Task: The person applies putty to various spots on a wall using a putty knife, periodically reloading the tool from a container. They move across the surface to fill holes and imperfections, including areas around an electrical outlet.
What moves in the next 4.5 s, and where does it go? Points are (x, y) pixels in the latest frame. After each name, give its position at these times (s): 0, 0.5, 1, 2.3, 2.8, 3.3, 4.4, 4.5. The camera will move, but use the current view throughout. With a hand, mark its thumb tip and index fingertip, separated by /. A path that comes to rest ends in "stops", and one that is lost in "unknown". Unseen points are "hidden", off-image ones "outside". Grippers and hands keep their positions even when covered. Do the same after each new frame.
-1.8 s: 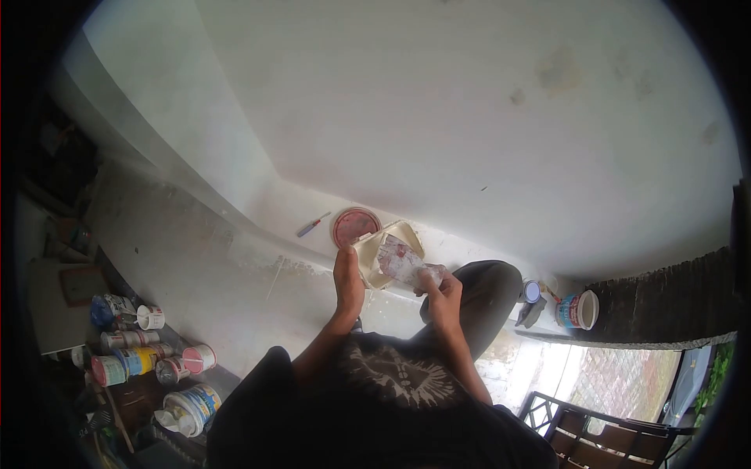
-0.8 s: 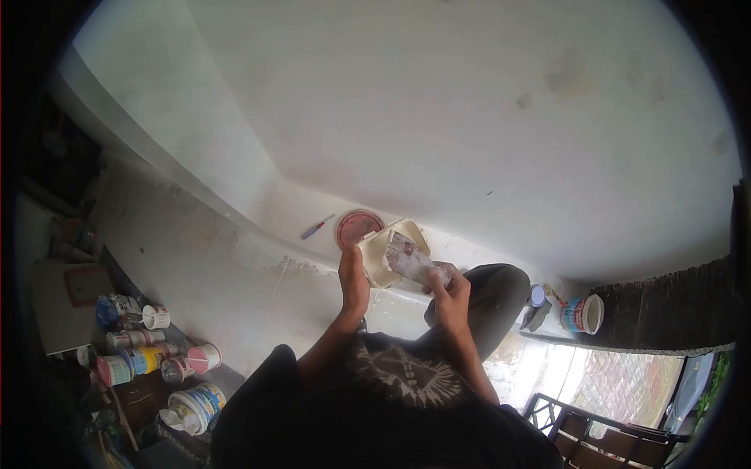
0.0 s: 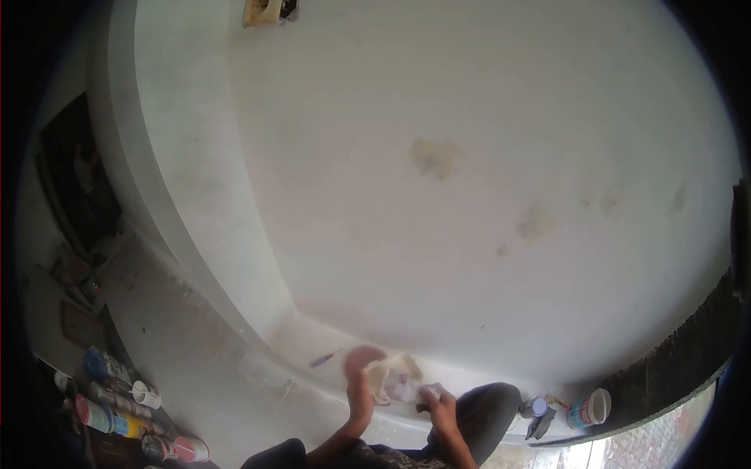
metal putty knife: (406, 388) (403, 381) (404, 365) (352, 10) (365, 33) (354, 14) (326, 13) outside
cream rectangular putty container: (391, 376) (393, 370) (398, 360) (308, 403) (306, 399) (302, 404) (295, 419) (295, 418)
left hand: (358, 372)/(366, 365) (363, 362)/(377, 356) (369, 362)/(367, 357) (272, 414)/(288, 402) (271, 410)/(288, 397) (268, 416)/(285, 403) (260, 432)/(279, 418) (261, 432)/(278, 417)
right hand: (424, 391)/(420, 392) (418, 387)/(418, 385) (426, 378)/(420, 372) (393, 23)/(367, 9) (377, 63)/(381, 51) (356, 44)/(360, 32) (349, 19)/(345, 12) outside

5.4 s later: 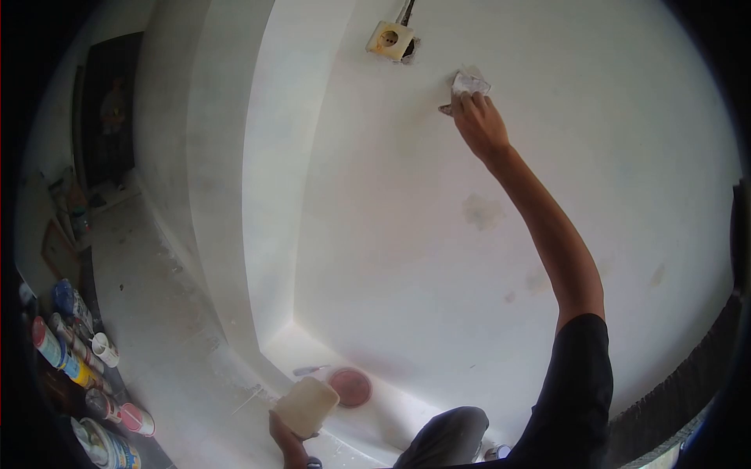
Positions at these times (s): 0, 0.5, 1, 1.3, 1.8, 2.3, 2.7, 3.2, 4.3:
metal putty knife: (469, 88) (462, 81) (468, 75) (455, 90) (440, 131) (360, 350) (327, 414) (336, 425) (349, 428)
cream rectangular putty container: (306, 407) (298, 410) (300, 412) (302, 411) (299, 412) (315, 395) (318, 398) (318, 403) (329, 402)
left hand: (268, 412)/(283, 404) (263, 418)/(277, 407) (264, 419)/(279, 410) (265, 418)/(280, 408) (262, 418)/(276, 409) (279, 395)/(291, 390) (281, 398)/(291, 390) (284, 402)/(293, 397) (292, 400)/(303, 394)
right hand: (448, 110)/(462, 101) (459, 101)/(456, 92) (477, 90)/(466, 79) (460, 103)/(452, 94) (447, 131)/(448, 129) (376, 361)/(372, 352) (355, 438)/(334, 424) (373, 437)/(346, 428) (381, 445)/(362, 436)

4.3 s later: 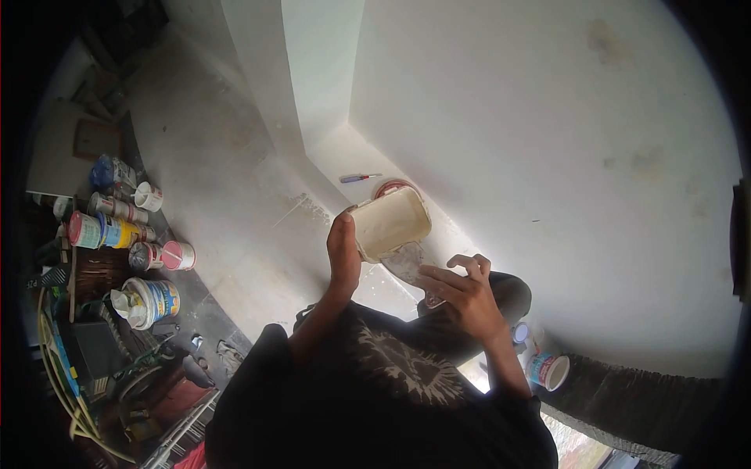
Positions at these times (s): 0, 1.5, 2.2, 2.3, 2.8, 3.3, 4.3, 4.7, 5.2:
metal putty knife: (410, 265) (480, 252) (464, 264) (475, 264) (465, 269) (479, 264) (529, 305) (557, 304) (614, 357)
cream rectangular putty container: (390, 223) (433, 226) (446, 234) (444, 234) (444, 248) (401, 221) (338, 160) (355, 145) hidden
left hand: (344, 216)/(359, 209) (412, 205)/(415, 198) (433, 214)/(434, 207) (434, 214)/(434, 207) (437, 232)/(435, 225) (376, 203)/(383, 205) (323, 152)/(317, 162) (357, 114)/(353, 114) unknown
right hand: (442, 296)/(425, 280) (488, 272)/(493, 263) (477, 280)/(472, 273) (487, 281)/(484, 274) (475, 281)/(479, 277) (485, 285)/(484, 281) (529, 319)/(524, 314) (554, 321)/(557, 317) (611, 372)/(610, 370)

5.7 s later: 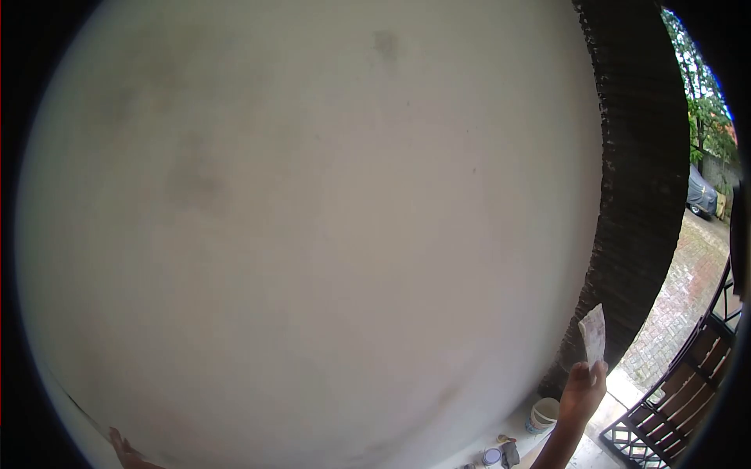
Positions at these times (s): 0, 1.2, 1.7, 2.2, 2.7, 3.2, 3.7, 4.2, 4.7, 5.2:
metal putty knife: (594, 340) hidden (464, 69) (456, 70) (455, 51) (428, 130) (413, 130) (415, 132) (404, 119) (449, 19)

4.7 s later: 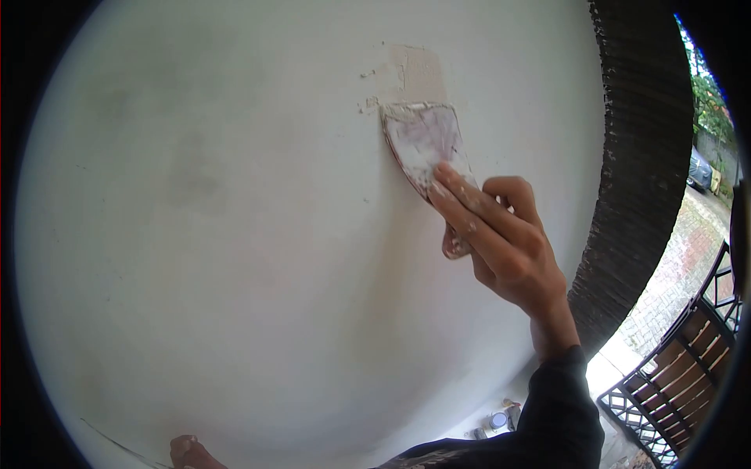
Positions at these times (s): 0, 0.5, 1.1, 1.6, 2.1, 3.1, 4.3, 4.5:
metal putty knife: (427, 149) (504, 35) (472, 128) (455, 157) (450, 169) (510, 50) (523, 107) (531, 40)
left hand: outside/(181, 441) (189, 463)/(181, 434) (184, 465)/(179, 435) (179, 460)/(181, 434) (187, 466)/(188, 432) (180, 462)/(180, 428) (168, 450)/(170, 424) (168, 449)/(169, 424)
right hand: (452, 231)/(437, 195) (532, 59)/(503, 34) (539, 156)/(515, 136) (524, 187)/(495, 169) (505, 210)/(486, 193) (536, 76)/(529, 58) (574, 137)/(566, 112) (588, 35)/(577, 25)

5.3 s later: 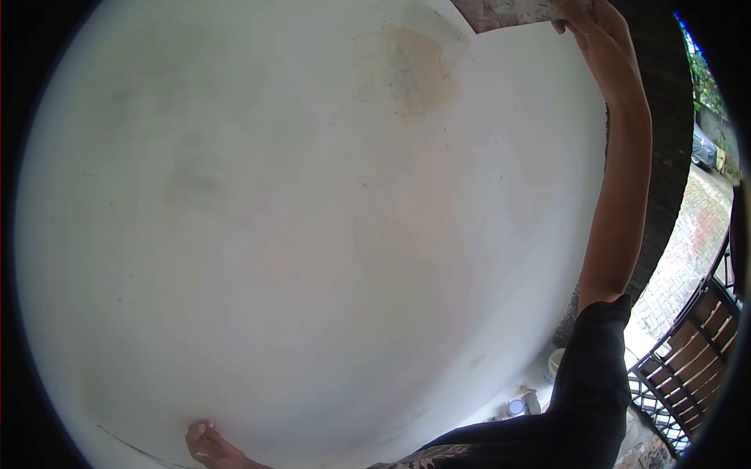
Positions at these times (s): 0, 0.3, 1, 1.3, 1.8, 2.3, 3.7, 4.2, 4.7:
metal putty knife: (513, 12) (454, 27) (464, 46) (447, 97) (437, 71) (504, 69) hidden (411, 72) (424, 135)
right hand: outside (495, 59)/(473, 38) (510, 55)/(492, 37) (503, 121)/(480, 105) (493, 105)/(468, 85) (544, 94)/(530, 76) outside (468, 97)/(457, 78) (495, 162)/(469, 148)

